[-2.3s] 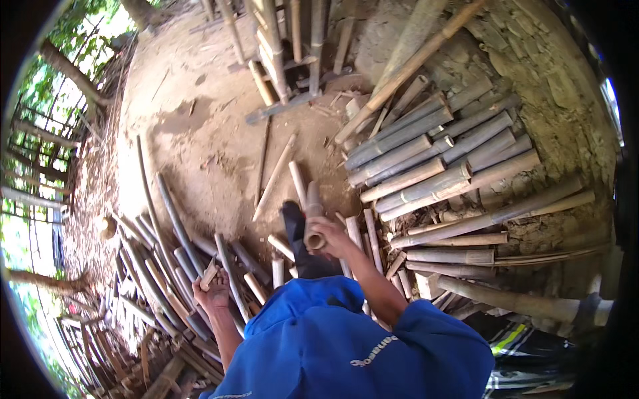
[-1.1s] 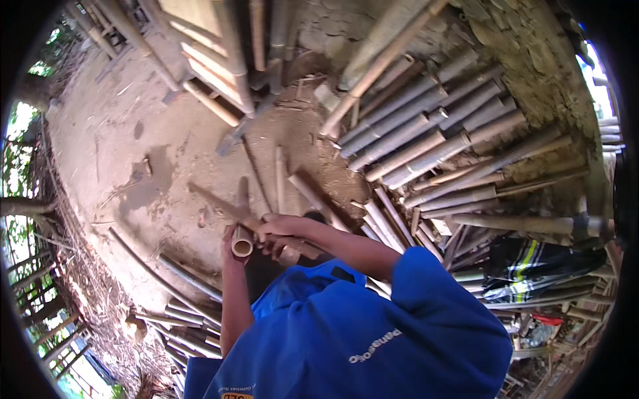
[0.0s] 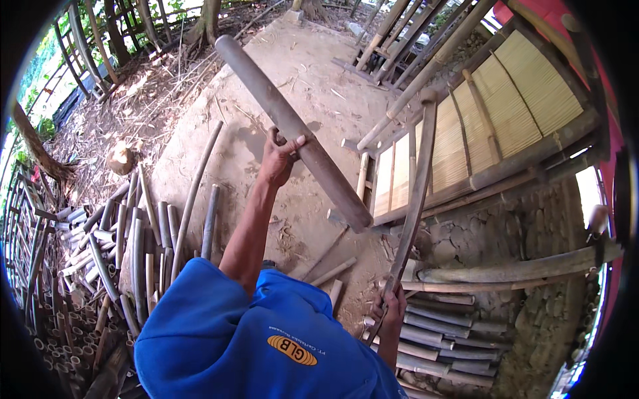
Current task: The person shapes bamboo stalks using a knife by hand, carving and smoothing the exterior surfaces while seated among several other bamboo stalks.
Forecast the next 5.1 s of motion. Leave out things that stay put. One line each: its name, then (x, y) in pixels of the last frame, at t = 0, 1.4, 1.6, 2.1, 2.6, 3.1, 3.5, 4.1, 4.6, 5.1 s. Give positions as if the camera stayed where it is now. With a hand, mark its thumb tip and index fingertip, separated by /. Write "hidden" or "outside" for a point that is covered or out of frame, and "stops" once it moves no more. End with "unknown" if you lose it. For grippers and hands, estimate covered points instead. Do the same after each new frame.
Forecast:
dark brown bamboo tube: (294, 134) (320, 161) (338, 160) (351, 192) (354, 199) (327, 186) (327, 189) (360, 262) (377, 305) (315, 366)
long split bamboo strip: (413, 214) (373, 163) (375, 151) (367, 190) (367, 200) (395, 227) (403, 236) (386, 299) (349, 385) (291, 391)
left hand: (302, 138)/(288, 121) (335, 200)/(320, 172) (345, 210)/(335, 178) (358, 184)/(359, 181) (357, 191)/(359, 194) (336, 209)/(334, 200) (340, 209)/(332, 201) (365, 253)/(371, 259) (374, 316)/(369, 315) (305, 374)/(298, 370)
right hand: (389, 293)/(386, 280) (372, 224)/(373, 225) (374, 203)/(373, 207) (360, 199)/(365, 209) (360, 208)/(366, 219) (379, 259)/(377, 264) (363, 303)/(367, 304) (349, 358)/(356, 358) (299, 379)/(298, 385) (255, 369)/(248, 356)

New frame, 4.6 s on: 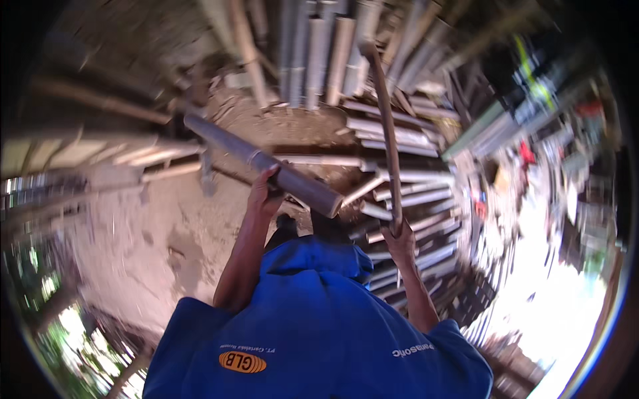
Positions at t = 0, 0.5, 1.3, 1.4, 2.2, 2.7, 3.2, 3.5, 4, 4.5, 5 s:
dark brown bamboo tube: (264, 164) (364, 209) (407, 214) (410, 240) (396, 266) (417, 255) (474, 255) (519, 228) (528, 219) (549, 224) (539, 241)
long split bamboo strip: (391, 155) (398, 239) (416, 240) (413, 265) (383, 290) (406, 278) (469, 276) (518, 248) (539, 229) (549, 231) (543, 245)
left hand: (277, 167)/(282, 164) (376, 226)/(374, 226) (394, 214)/(385, 208) (378, 179)/(373, 176) (342, 98)/(346, 98) (383, 107)/(382, 109) (464, 120)/(463, 121) (524, 215)/(510, 214) (531, 223)/(528, 223) (549, 222)/(546, 221) (540, 236)/(538, 235)
right hand: (383, 229)/(393, 224) (370, 293)/(357, 298) (406, 271)/(388, 271) (401, 285)/(386, 287) (384, 289)/(369, 274) (403, 279)/(388, 263) (469, 273)/(461, 271) (515, 243)/(508, 243) (538, 224)/(533, 223) (546, 223)/(541, 231) (543, 232)/(539, 234)

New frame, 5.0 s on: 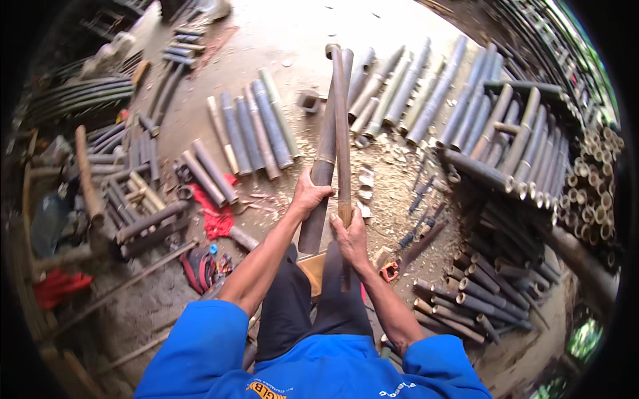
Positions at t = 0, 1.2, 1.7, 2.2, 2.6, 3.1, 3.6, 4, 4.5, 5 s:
dark brown bamboo tube: (326, 152) (375, 139) (375, 139) (375, 139) (375, 139) (375, 139) (374, 142) (373, 161) (356, 187) (345, 184)
long split bamboo strip: (343, 165) (381, 146) (381, 146) (381, 146) (381, 146) (381, 146) (379, 149) (405, 194) (373, 174) (350, 177)
left hand: (332, 188)/(319, 168) (180, 319)/(180, 316) (178, 332)/(184, 333) (239, 304)/(240, 305) (266, 290)/(266, 288) (288, 209)/(289, 200) (360, 155)/(359, 146) (340, 169)/(343, 156) (341, 183)/(343, 168) (335, 174)/(336, 174)
right hand: (332, 215)/(344, 212) (314, 392)/(321, 397) (333, 365)/(336, 368) (353, 234)/(355, 234) (351, 266)/(352, 263) (392, 254)/(394, 251) (378, 142)/(378, 144) (411, 191)/(417, 186) (392, 195)/(397, 181) (362, 184)/(359, 171)

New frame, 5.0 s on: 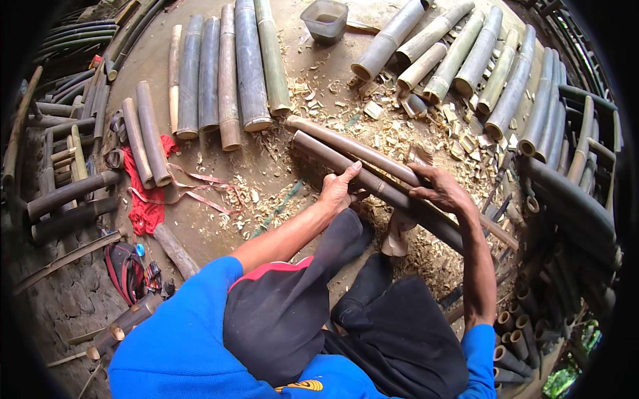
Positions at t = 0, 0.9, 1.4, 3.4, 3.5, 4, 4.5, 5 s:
dark brown bamboo tube: (379, 188) (400, 199) (396, 197) (307, 92) (303, 92) (309, 91) (312, 100) (297, 88)
long split bamboo strip: (404, 175) (420, 181) (520, 160) (498, 151) stops
pinkish-tan bamboo tube: (229, 78) (229, 78) (229, 78) (269, 84) (267, 84) (292, 88) (286, 98) (277, 95)
thick blue-grey bamboo tube: (251, 63) (251, 63) (251, 63) (251, 63) (251, 63) (253, 58) (239, 65) (227, 64)
green bamboo tube: (273, 55) (273, 55) (273, 55) (273, 55) (273, 55) (273, 55) (262, 61) (258, 55)
left hand: (359, 163)/(358, 166) (339, 152)/(342, 153) (347, 156)/(355, 165) (307, 161)/(291, 148) (308, 159)/(290, 147) (271, 121)/(257, 97) (262, 121)/(254, 100) (286, 140)/(266, 116)
right hand: (412, 196)/(408, 167) (425, 203)/(439, 205) (523, 157)/(507, 166) (315, 138)/(331, 128) (316, 135)/(331, 124) (310, 144)/(327, 127) (316, 162)/(329, 138) (297, 164)/(304, 137)

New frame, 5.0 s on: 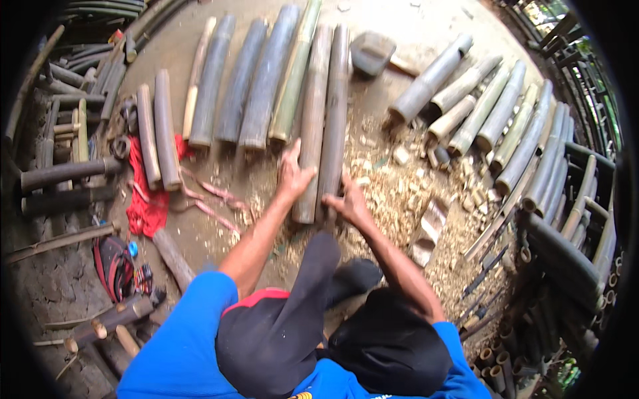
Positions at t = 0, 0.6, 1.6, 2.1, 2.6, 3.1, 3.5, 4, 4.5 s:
dark brown bamboo tube: (335, 120) (342, 108) (347, 110) stops
pinkish-tan bamboo tube: (313, 122) (316, 116) (375, 220) (367, 204) (350, 211) (342, 209) (339, 201) (347, 208) (344, 205)
notched wooden block: (428, 231) (428, 231) (427, 242) (425, 247) (430, 264) (421, 263) stops
large knife with dark wrapped handle: hidden hidden (459, 319) (459, 319) (459, 319) (464, 301) (468, 285) (449, 242) (438, 241)
left hand: (315, 169)/(297, 140) (308, 159)/(295, 141) (407, 246)/(407, 236) (370, 201)/(366, 198) (342, 200)/(339, 207) (360, 228)/(370, 217) (368, 218)/(377, 210) (347, 211)/(358, 205) (347, 210)/(357, 203)
right hand: (325, 198)/(335, 171) (327, 179)/(342, 150) (403, 275)/(428, 265) (391, 272)/(417, 262) (387, 280)/(410, 273) (449, 325)/(455, 325) (449, 324)/(463, 309) (443, 291)/(463, 270) (443, 284)/(454, 275)

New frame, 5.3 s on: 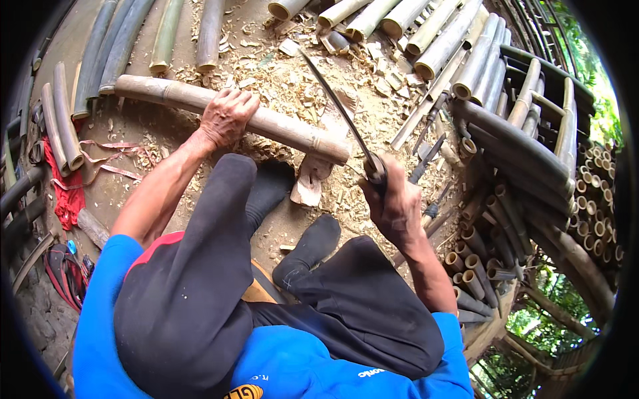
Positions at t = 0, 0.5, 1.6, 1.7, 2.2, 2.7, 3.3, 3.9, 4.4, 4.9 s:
pinkish-tan bamboo tube: (235, 113) (245, 108) (233, 110) (243, 106) (246, 103) (241, 108) (237, 109) (237, 107) (235, 112) (232, 115)
large knife with dark wrapped handle: (345, 118) (368, 152) (377, 109) (380, 161) (377, 157) (361, 138) (376, 142) (369, 140) (353, 109) (384, 119)
left hand: (250, 111)/(257, 100) (244, 122)/(258, 108) (253, 113)/(260, 98) (257, 110)/(267, 97) (248, 118)/(258, 101) (247, 113)/(259, 102) (255, 106)/(262, 94) (247, 123)/(254, 108) (241, 118)/(252, 106) (252, 108)/(257, 99)

